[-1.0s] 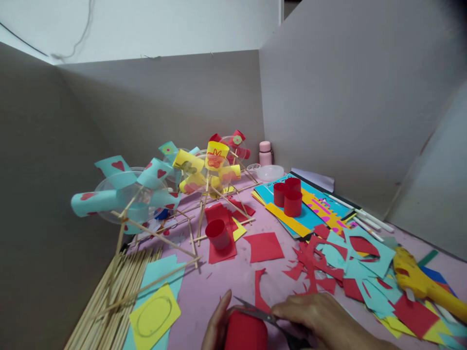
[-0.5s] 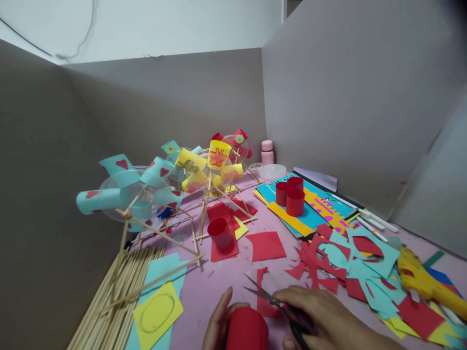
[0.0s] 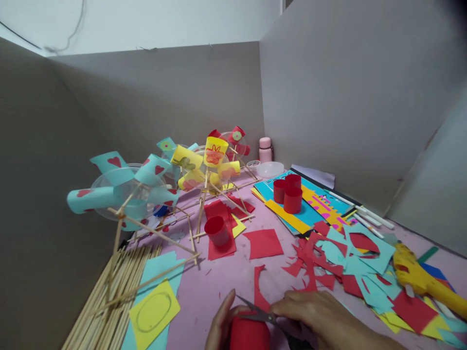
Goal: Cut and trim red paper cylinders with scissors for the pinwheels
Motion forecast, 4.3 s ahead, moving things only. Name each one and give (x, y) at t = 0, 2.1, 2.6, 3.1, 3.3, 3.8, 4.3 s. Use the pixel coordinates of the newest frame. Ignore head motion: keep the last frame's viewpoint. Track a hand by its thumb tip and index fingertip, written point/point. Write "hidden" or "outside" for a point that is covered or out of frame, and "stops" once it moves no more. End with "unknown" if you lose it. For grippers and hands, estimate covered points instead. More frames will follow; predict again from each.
black-handled scissors: (273, 319) (283, 278) (310, 264) (301, 256) (298, 269) (309, 257) (300, 270)
red paper cylinder: (250, 333) (263, 327) stops
left hand: (228, 286)/(248, 304) (268, 289)/(258, 271) unknown
right hand: (294, 341)/(267, 329) (294, 281)/(281, 259) (318, 270)/(305, 251) (301, 266)/(301, 243) (308, 274)/(299, 253) (317, 267)/(309, 243) (310, 273)/(299, 256)

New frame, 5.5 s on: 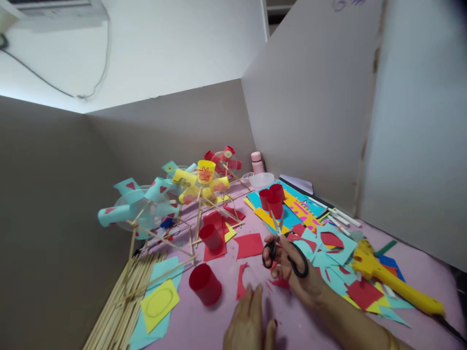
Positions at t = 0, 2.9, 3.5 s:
black-handled scissors: (279, 241) (251, 279) (250, 271)
red paper cylinder: (205, 284) (217, 300) (207, 291)
left hand: (258, 322)/(256, 288) (212, 297)/(216, 302) (213, 293)/(215, 322)
right hand: (280, 235)/(268, 242) (248, 273)/(251, 292) (249, 272)/(253, 283)

